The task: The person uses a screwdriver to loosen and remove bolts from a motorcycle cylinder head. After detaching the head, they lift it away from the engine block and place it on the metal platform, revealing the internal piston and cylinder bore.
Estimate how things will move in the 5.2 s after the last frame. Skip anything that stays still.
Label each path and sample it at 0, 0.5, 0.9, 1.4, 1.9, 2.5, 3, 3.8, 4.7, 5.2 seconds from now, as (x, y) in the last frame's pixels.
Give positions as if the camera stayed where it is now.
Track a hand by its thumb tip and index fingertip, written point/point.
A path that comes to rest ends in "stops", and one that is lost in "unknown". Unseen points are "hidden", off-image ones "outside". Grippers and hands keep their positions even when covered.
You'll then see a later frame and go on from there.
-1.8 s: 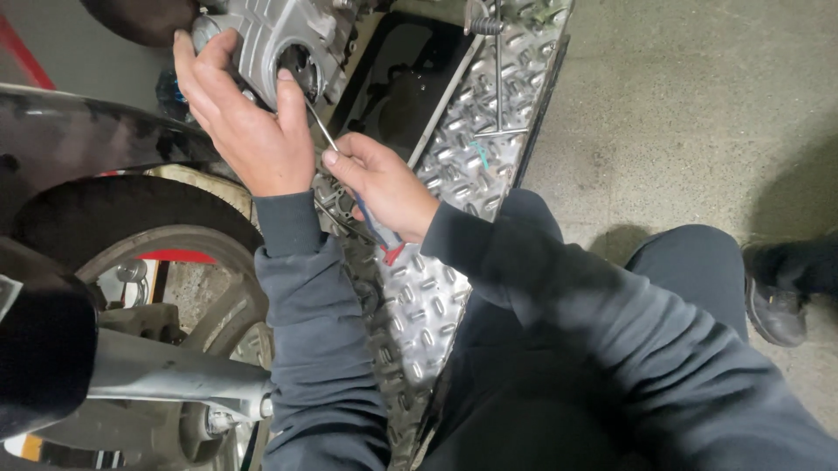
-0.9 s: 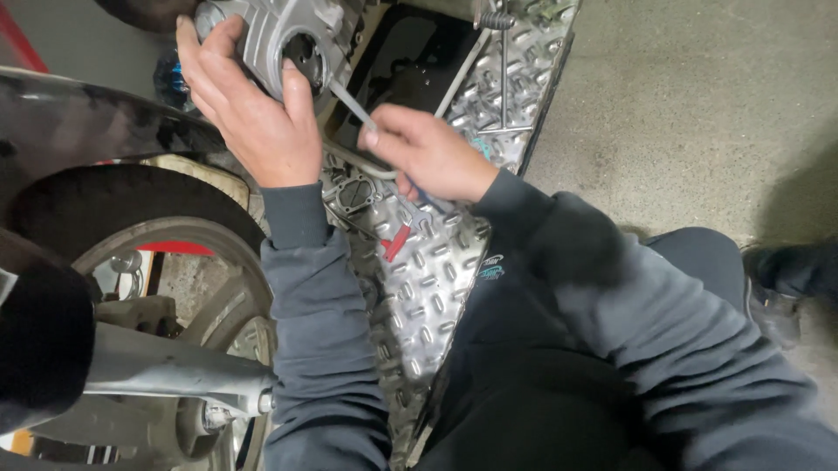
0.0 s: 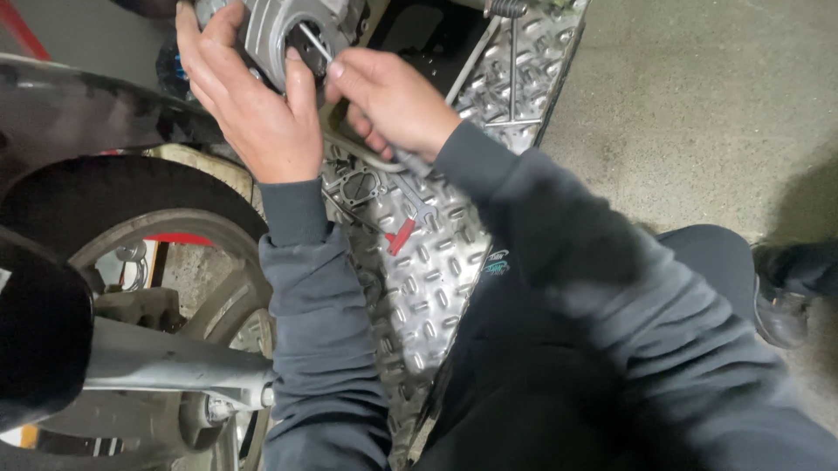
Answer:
blue-handled flat screwdriver: (360, 96) (364, 89) (369, 63) (358, 34) (390, 35) (368, 83) (362, 94) (357, 81) (355, 85) (360, 88)
left hand: (293, 54)/(231, 9) (287, 53)/(228, 17) (290, 48)/(230, 12) (283, 56)/(227, 16) (293, 75)/(234, 12) (294, 78)/(234, 16) (308, 77)/(239, 18) (282, 69)/(241, 20) stops
right hand: (334, 68)/(335, 102) (354, 85)/(362, 110) (357, 69)/(378, 65) (368, 34)/(371, 26) (364, 67)/(370, 60) (354, 85)/(361, 90) (348, 95)/(351, 110) (342, 79)/(352, 98) (343, 74)/(353, 107) (345, 89)/(360, 94)

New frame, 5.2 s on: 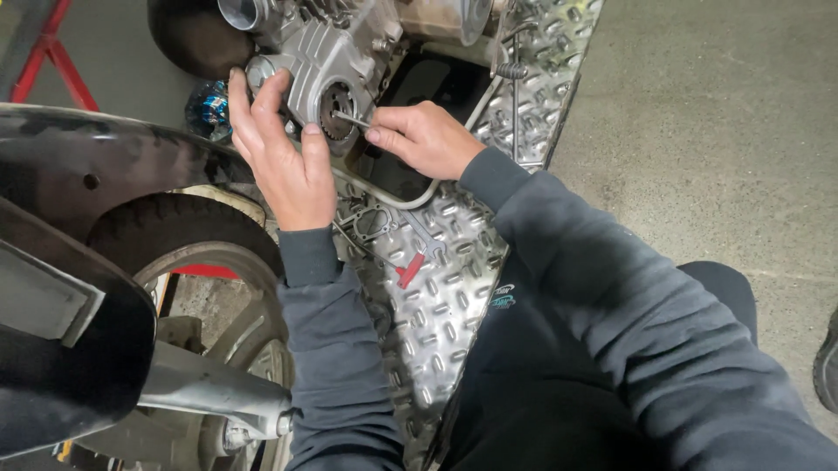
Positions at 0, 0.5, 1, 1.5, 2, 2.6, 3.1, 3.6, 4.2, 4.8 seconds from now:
blue-handled flat screwdriver: (380, 131) (370, 134) (384, 168) (371, 124) (365, 137) (370, 173) (393, 155) (379, 122) (370, 112) (365, 114)
left hand: (314, 120)/(277, 75) (316, 121)/(278, 81) (319, 120)/(280, 81) (332, 138)/(277, 83) (332, 138)/(279, 84) (332, 134)/(278, 83) (328, 141)/(275, 80) (324, 142)/(274, 81) (324, 147)/(271, 84) (318, 149)/(269, 84)
right hand: (367, 132)/(379, 136) (353, 134)/(370, 155) (365, 125)/(371, 159) (359, 120)/(375, 140) (352, 133)/(361, 157) (348, 122)/(353, 166) (373, 101)/(376, 144) (365, 120)/(386, 130) (358, 112)/(385, 117) (354, 115)/(379, 122)

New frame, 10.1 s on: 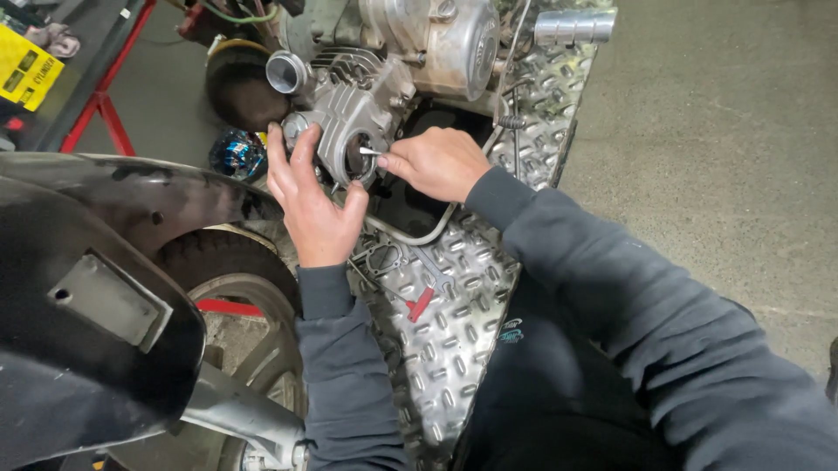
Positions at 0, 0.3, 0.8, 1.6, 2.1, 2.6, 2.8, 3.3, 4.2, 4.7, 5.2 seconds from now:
blue-handled flat screwdriver: (393, 157) (389, 153) (372, 152) (392, 166) (384, 160) (399, 156) (394, 153) (393, 151) (403, 152) (397, 150) (396, 150)
right hand: (382, 159)/(404, 165) (373, 161)/(396, 163) (365, 160)/(386, 167) (382, 163)/(396, 172) (372, 159)/(386, 167) (391, 156)/(400, 158) (386, 157)/(397, 156) (380, 152)/(393, 153) (366, 152)/(396, 159) stops

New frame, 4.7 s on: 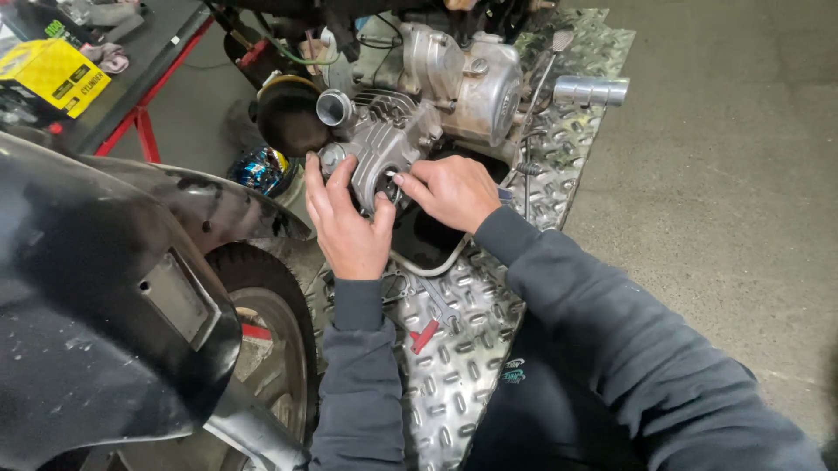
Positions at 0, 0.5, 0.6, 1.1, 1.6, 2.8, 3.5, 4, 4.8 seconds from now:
blue-handled flat screwdriver: (426, 182) (425, 181) (420, 182) (415, 191) (408, 196) (414, 187) (412, 185) (412, 185) (423, 183)
right hand: (397, 178)/(423, 187) (398, 180)/(426, 189) (397, 183)/(424, 191) (406, 188)/(426, 200) (393, 190)/(411, 208) (404, 183)/(419, 199) (394, 181)/(414, 192) stops

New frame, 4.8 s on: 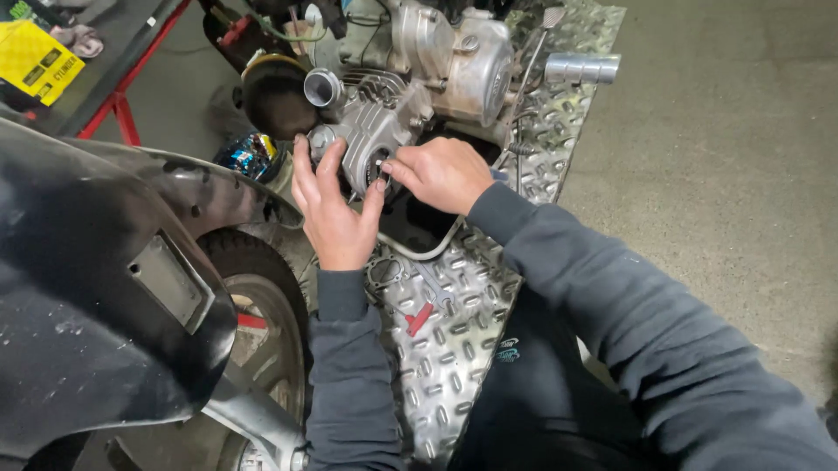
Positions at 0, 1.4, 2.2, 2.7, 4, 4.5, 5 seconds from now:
blue-handled flat screwdriver: (414, 167) (406, 169) (400, 184) hidden (628, 359) (621, 347) (441, 151)
round metal cam sprocket: (377, 170) (382, 170) (375, 197) (446, 317) (386, 345) (380, 338) hidden
left hand: (379, 187)/(337, 145) (350, 180)/(340, 141) (355, 178)/(339, 139) (463, 335)/(458, 287) (402, 365)/(371, 329) (404, 359)/(364, 330) (349, 186)/(260, 157)
right hand: (384, 170)/(409, 176) (386, 163)/(408, 181) (380, 195)/(405, 197) (460, 320)/(465, 321) (624, 369)/(626, 345) (618, 357)/(622, 332) (467, 178)/(449, 136)

